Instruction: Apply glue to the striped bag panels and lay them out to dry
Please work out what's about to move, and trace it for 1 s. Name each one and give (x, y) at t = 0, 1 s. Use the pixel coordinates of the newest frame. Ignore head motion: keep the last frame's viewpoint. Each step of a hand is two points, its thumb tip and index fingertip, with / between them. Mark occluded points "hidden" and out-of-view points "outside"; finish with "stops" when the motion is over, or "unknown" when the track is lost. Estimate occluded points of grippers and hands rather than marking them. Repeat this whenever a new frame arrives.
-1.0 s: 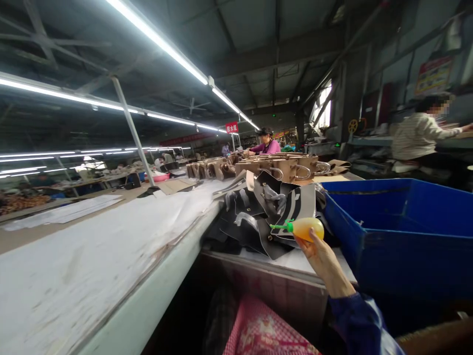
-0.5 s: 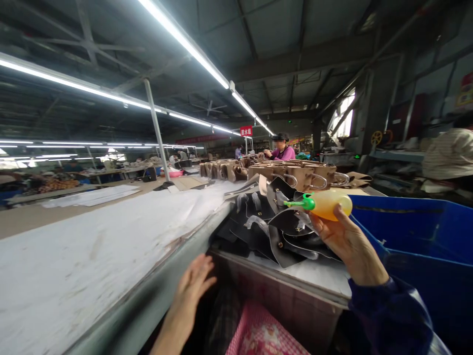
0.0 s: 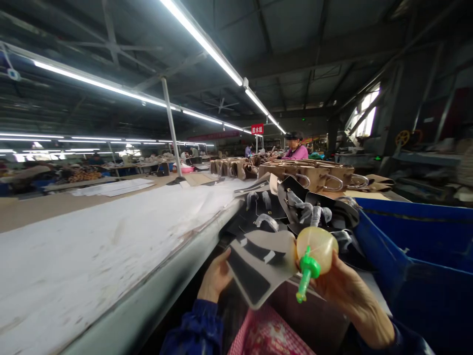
yellow glue bottle with green nozzle: (315, 251) (266, 271)
beige bag panel with black stripes: (260, 263) (220, 325)
left hand: (229, 244)/(234, 244) (191, 305)/(192, 291)
right hand: (326, 254)/(312, 246) (269, 270)/(264, 270)

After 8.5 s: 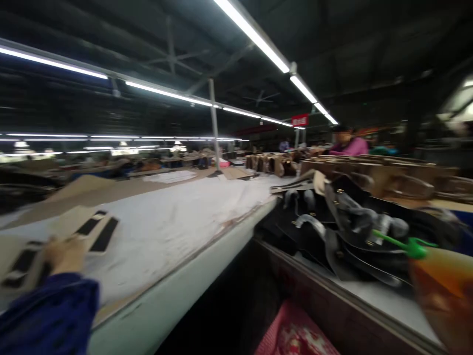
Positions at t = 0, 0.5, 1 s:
yellow glue bottle with green nozzle: hidden (425, 268) (403, 231)

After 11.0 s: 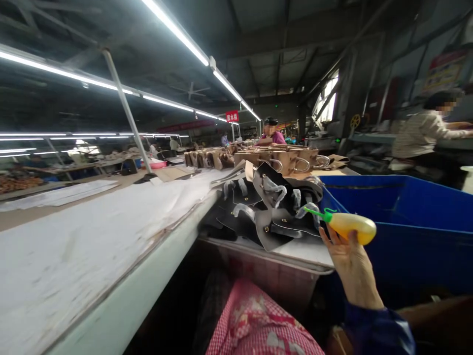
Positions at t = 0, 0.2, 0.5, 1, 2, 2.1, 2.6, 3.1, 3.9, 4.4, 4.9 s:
yellow glue bottle with green nozzle: (350, 228) (351, 233) (368, 240) (373, 243) (387, 246) (361, 243) (308, 243) (276, 252) (261, 258) (260, 257) (212, 282)
beige bag panel with black stripes: (273, 228) (273, 228) (273, 228) (278, 223) (307, 235) (276, 293) (190, 326) (197, 351) (203, 338) (196, 340) (196, 331)
right hand: (351, 226)/(348, 220) (355, 233)/(347, 227) (370, 239)/(362, 232) (375, 242)/(364, 235) (391, 248)/(365, 226) (367, 248)/(345, 230) (308, 247)/(297, 232) (278, 252)/(268, 245) (263, 258)/(258, 254) (261, 259)/(256, 253) (217, 285)/(211, 285)

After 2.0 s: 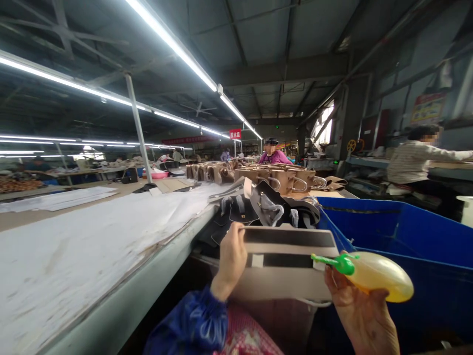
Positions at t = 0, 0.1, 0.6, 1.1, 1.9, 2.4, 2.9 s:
yellow glue bottle with green nozzle: (377, 276) (352, 271) (300, 267) (268, 275) (253, 281) (252, 280) (199, 306)
beige bag panel with black stripes: (285, 262) (258, 320) (169, 354) outside outside outside outside
left hand: (245, 231)/(246, 231) (215, 264)/(216, 271) (152, 340)/(161, 329) (186, 340)/(193, 351) (163, 332)/(169, 322) outside outside/(193, 344)
right hand: (379, 279)/(357, 254) (357, 277)/(337, 256) (299, 272)/(291, 255) (269, 275)/(261, 267) (254, 281)/(250, 276) (252, 283)/(248, 275) (204, 309)/(198, 309)

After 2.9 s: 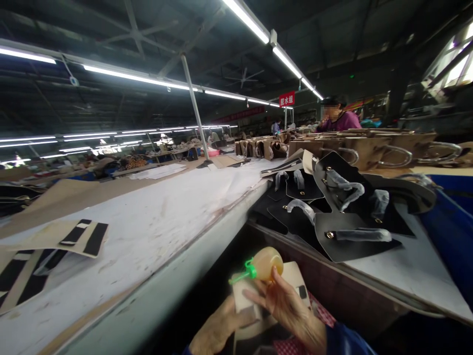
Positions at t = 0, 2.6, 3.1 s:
beige bag panel with black stripes: (272, 304) (276, 258) (273, 258)
left hand: (260, 318)/(261, 291) (249, 274)/(249, 257) (244, 276)/(243, 260)

